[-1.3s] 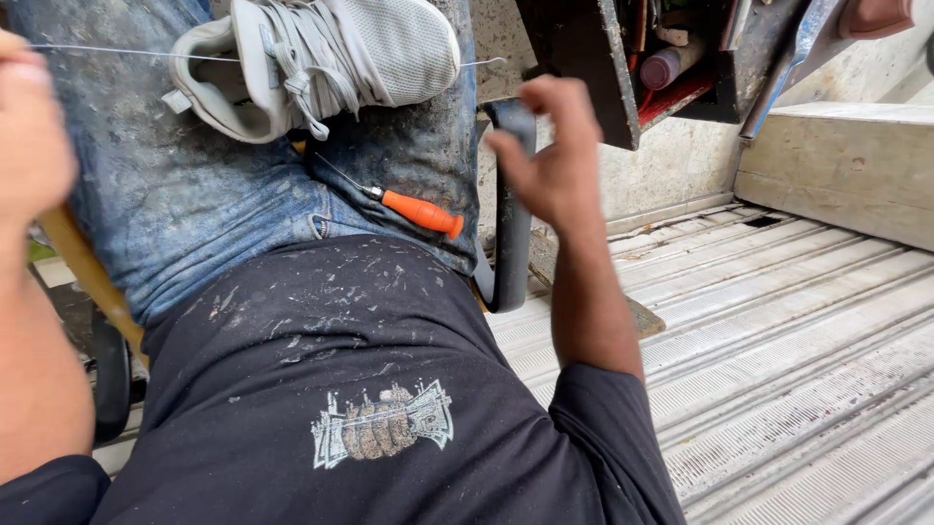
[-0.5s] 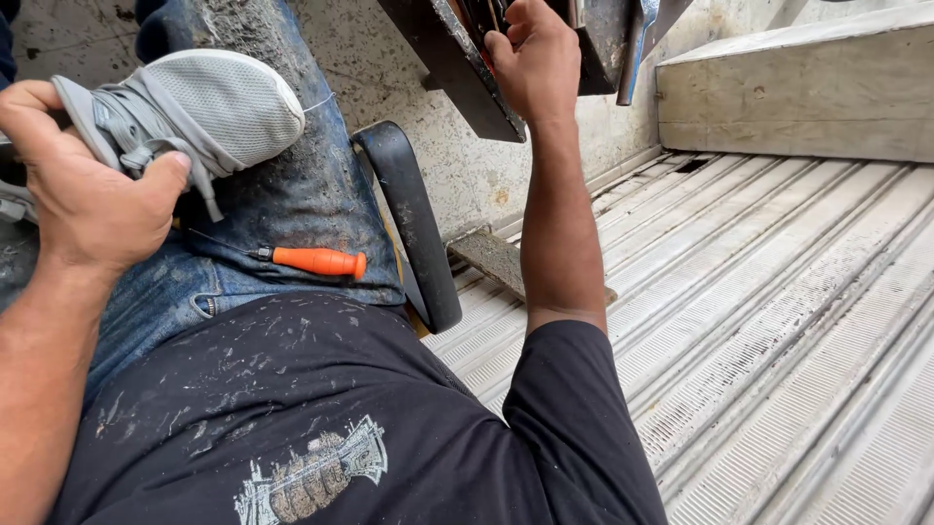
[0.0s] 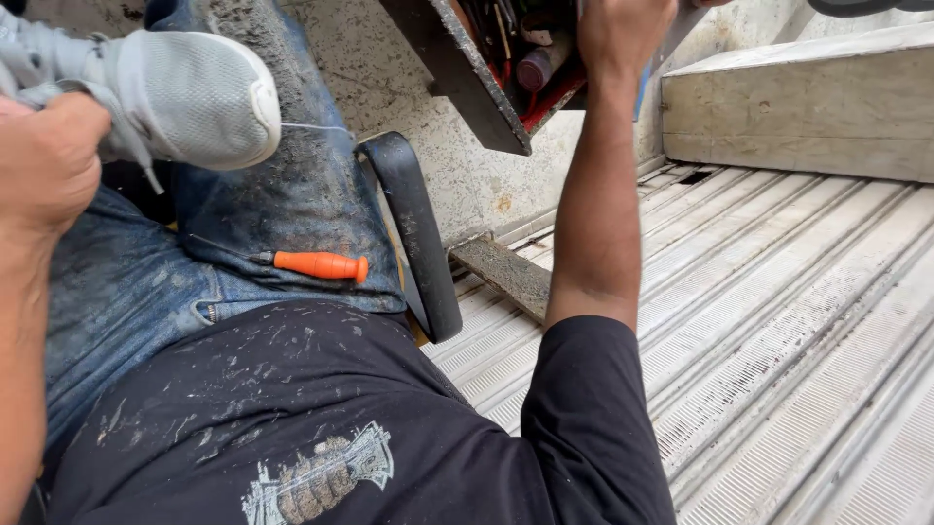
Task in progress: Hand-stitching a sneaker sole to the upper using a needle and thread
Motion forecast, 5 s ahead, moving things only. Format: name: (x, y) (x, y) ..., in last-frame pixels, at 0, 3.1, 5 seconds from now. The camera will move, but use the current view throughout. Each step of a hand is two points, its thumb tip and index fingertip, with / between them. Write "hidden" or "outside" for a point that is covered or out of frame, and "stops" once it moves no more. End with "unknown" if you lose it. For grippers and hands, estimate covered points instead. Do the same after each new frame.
gray mesh sneaker: (109, 95) (78, 160) outside
left hand: (117, 88)/(35, 60) (86, 228)/(82, 116) (150, 361)/(72, 248)
right hand: (620, 10)/(636, 13) (187, 2)/(200, 6) unknown

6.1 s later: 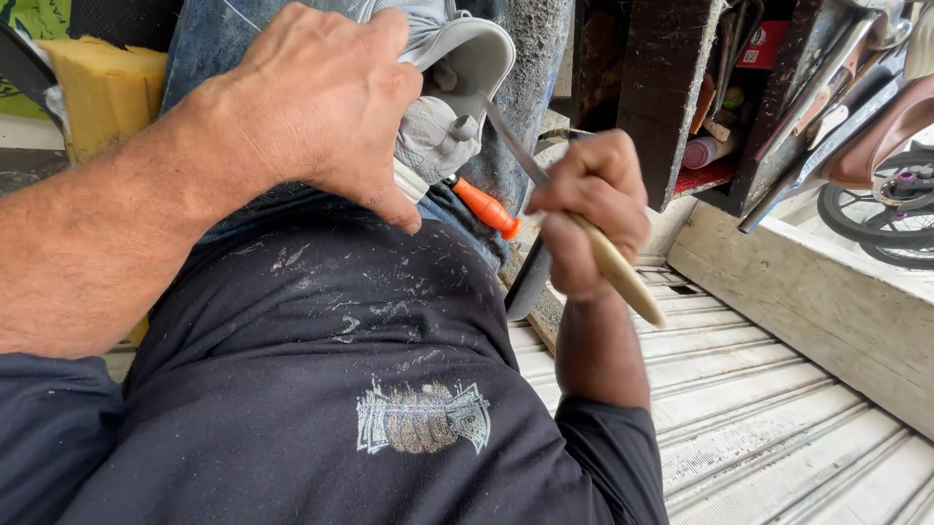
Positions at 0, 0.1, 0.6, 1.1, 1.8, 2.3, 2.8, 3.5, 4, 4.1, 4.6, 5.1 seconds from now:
gray mesh sneaker: (438, 80) (440, 82) (434, 81) (429, 77) (436, 76) (492, 106) (481, 84) (485, 87) (487, 95) (509, 88) (515, 99) (436, 73)
knife with pale wooden handle: (562, 207) (533, 173) (489, 129) (474, 120) (454, 133) (450, 122) (463, 141) (462, 140) (471, 151) (478, 138) (539, 200) (596, 149)
left hand: (418, 234)/(388, 101) (417, 235)/(387, 101) (417, 233)/(388, 99) (414, 234)/(384, 91) (419, 219)/(374, 115) (466, 107)/(476, 62) (425, 90)/(432, 81) (427, 101)/(430, 100) (433, 102)/(433, 97) (449, 114)/(450, 104) (461, 140)/(450, 98) (368, 123)/(365, 50)
right hand: (554, 205)/(532, 202) (513, 159)/(510, 175) (482, 118)/(456, 101) (464, 106)/(457, 87) (438, 113)/(453, 110) (444, 106)/(459, 89) (456, 117)/(473, 131) (461, 112)/(473, 127) (472, 123)/(479, 144) (480, 118)/(486, 137) (531, 224)/(523, 207) (582, 203)/(570, 197)

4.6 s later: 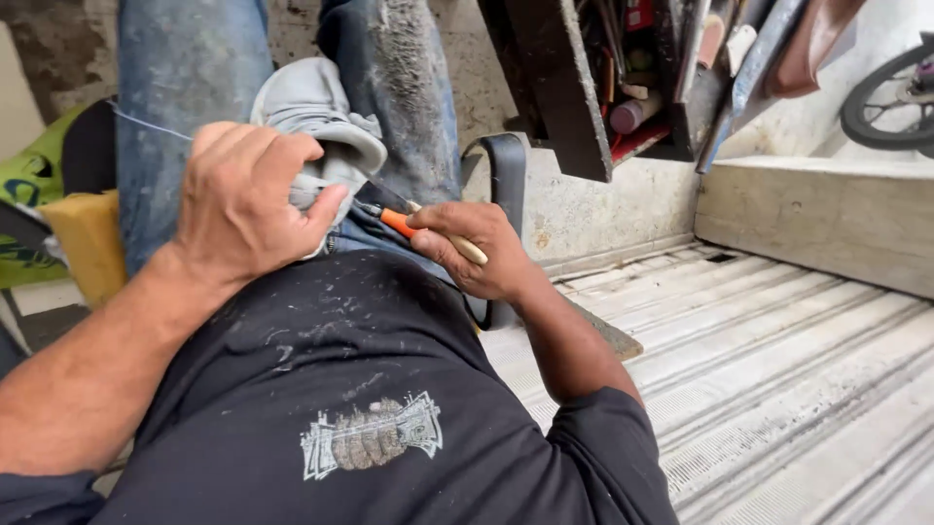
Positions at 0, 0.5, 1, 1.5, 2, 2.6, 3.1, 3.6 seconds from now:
gray mesh sneaker: (314, 139) (304, 141) (291, 142) (174, 241) (174, 241) (174, 241) (174, 241) (241, 179)
knife with pale wooden handle: (419, 213) (462, 155) (455, 158) (427, 219) (420, 224) (419, 224) (410, 223) (460, 239)
left hand: (341, 186)/(309, 156) (281, 198)/(259, 143) (300, 185)/(260, 148) (360, 169)/(345, 118) (337, 131)/(346, 114) (337, 130)/(329, 109) (358, 169)/(333, 128) (284, 153)/(240, 151)
right hand: (415, 235)/(411, 223) (468, 204)/(460, 203) (470, 200)/(471, 186) (462, 253)/(457, 240) (452, 254)/(449, 242) (448, 251)/(448, 241) (442, 252)/(437, 240) (520, 294)/(477, 252)

